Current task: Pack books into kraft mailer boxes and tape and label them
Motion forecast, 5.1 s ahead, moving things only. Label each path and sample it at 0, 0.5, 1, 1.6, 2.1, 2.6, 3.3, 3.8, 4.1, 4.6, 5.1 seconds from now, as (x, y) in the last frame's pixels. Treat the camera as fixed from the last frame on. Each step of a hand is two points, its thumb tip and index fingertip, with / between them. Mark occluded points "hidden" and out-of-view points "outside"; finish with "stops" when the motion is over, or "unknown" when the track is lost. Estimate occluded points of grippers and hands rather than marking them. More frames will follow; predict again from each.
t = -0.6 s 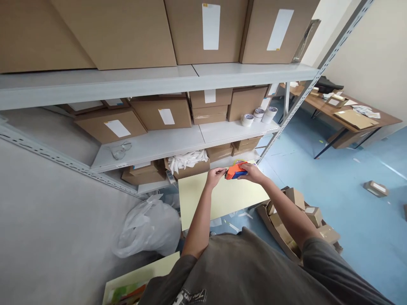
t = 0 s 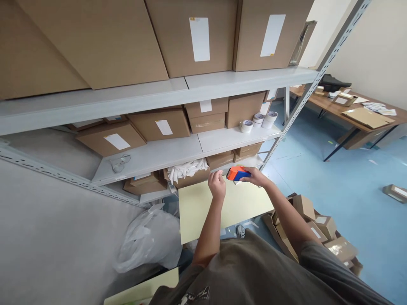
orange and blue tape dispenser: (238, 175) (238, 146) (234, 136) stops
small tan book with green title panel: outside outside outside outside outside outside outside outside outside (168, 247) (225, 182)
left hand: (219, 171)/(222, 169) (219, 158)/(204, 152) (212, 168)/(204, 163) (211, 187)/(207, 181) (197, 233)/(190, 226) outside outside outside outside (168, 274)/(160, 259) (220, 196)/(214, 185)
right hand: (239, 178)/(240, 173) (239, 150)/(238, 144) (235, 138)/(232, 134) (228, 169)/(223, 164) (212, 202)/(206, 198) (165, 279)/(153, 275) outside outside outside (180, 246)/(177, 237) (238, 184)/(233, 179)

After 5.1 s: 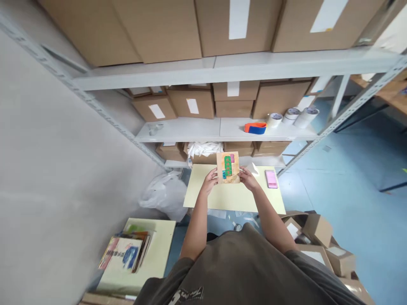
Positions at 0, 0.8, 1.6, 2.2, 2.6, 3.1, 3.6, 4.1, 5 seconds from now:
small tan book with green title panel: (228, 168) (221, 155) (225, 153) (217, 158) (211, 170) (208, 177) (197, 171) stops
left hand: (219, 179)/(218, 168) (220, 163)/(220, 156) (224, 162)/(222, 151) (207, 163)/(207, 155) (203, 174)/(203, 168) (202, 181)/(202, 176) (192, 175)/(191, 171) (207, 165)/(207, 156) (234, 151)/(234, 142)
right hand: (238, 173)/(236, 168) (219, 169)/(218, 161) (222, 167)/(221, 156) (223, 160)/(224, 157) (215, 169)/(216, 168) (212, 176)/(213, 178) (198, 174)/(200, 172) (230, 167)/(231, 160) (255, 130)/(253, 124)

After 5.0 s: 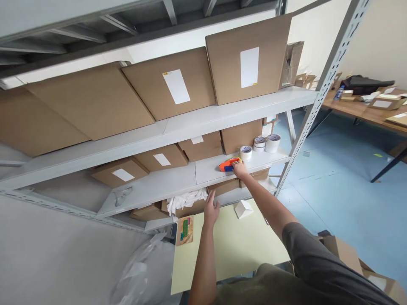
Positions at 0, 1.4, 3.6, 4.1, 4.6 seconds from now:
orange and blue tape dispenser: (230, 165) (252, 236) (264, 239) stops
white foam wrapping sheet: hidden hidden (115, 294) (147, 273) (186, 282)
left hand: (218, 201)/(215, 190) (212, 244)/(213, 231) (115, 300)/(121, 297) (140, 271)/(142, 258) (158, 282)/(158, 279)
right hand: (233, 169)/(229, 163) (256, 245)/(255, 238) (125, 287)/(127, 283) (164, 253)/(163, 247) (217, 255)/(219, 249)

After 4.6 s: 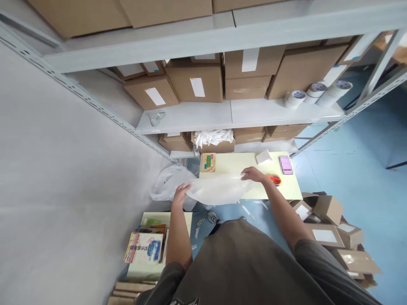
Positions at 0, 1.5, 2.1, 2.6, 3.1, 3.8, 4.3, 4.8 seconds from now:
small tan book with green title panel: (209, 162) (209, 162) (209, 162) (207, 163) (199, 161) (215, 180) (216, 179) (225, 174)
white foam wrapping sheet: (218, 188) (229, 182) (226, 182) (230, 182) (230, 182) (236, 184) (236, 182) (241, 182)
left hand: (192, 185)/(191, 183) (209, 181)/(204, 176) (214, 187)/(212, 179) (202, 171)/(200, 167) (195, 171)/(196, 168) (207, 189)/(204, 187) (211, 188)/(211, 187) (229, 187)/(230, 181)
right hand: (241, 179)/(242, 176) (245, 185)/(246, 177) (235, 183)/(237, 173) (209, 174)/(208, 168) (206, 166)/(211, 163) (221, 187)/(222, 181) (221, 194)/(219, 184) (229, 179)/(228, 179)

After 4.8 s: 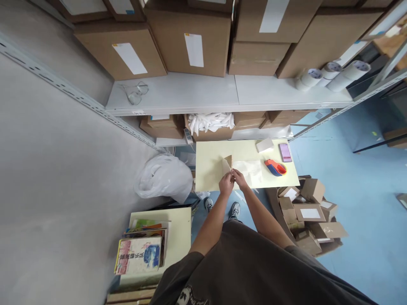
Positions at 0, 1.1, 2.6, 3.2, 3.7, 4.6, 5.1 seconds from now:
small tan book with green title panel: (228, 165) (225, 169) (213, 158) (201, 151) (207, 156) stops
white foam wrapping sheet: (244, 173) (235, 172) (213, 161) (202, 154) (208, 159) stops
left hand: (232, 178)/(233, 172) (224, 175)/(221, 174) (212, 168)/(210, 164) (196, 161)/(194, 155) (202, 176)/(196, 167) (187, 265)/(176, 258) outside
right hand: (232, 171)/(230, 170) (236, 174)/(232, 169) (218, 166)/(217, 162) (212, 158)/(213, 154) (224, 169)/(222, 158) (199, 239)/(187, 233) outside

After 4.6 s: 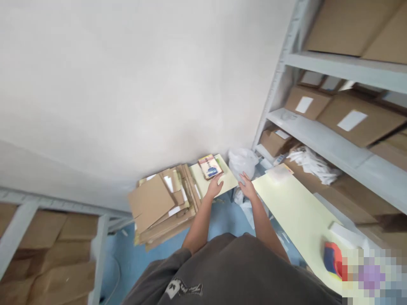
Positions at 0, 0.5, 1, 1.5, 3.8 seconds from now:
flattened kraft mailer box: (151, 202) (143, 203) (130, 209) (155, 178) (314, 188)
left hand: (223, 182)/(223, 175) (153, 211)/(150, 206) (127, 224)/(129, 224) (149, 199)/(149, 190) (304, 171)/(299, 167)
right hand: (239, 182)/(237, 174) (173, 203)/(169, 196) (164, 207)/(162, 198) (187, 186)/(189, 179) (316, 212)/(315, 211)

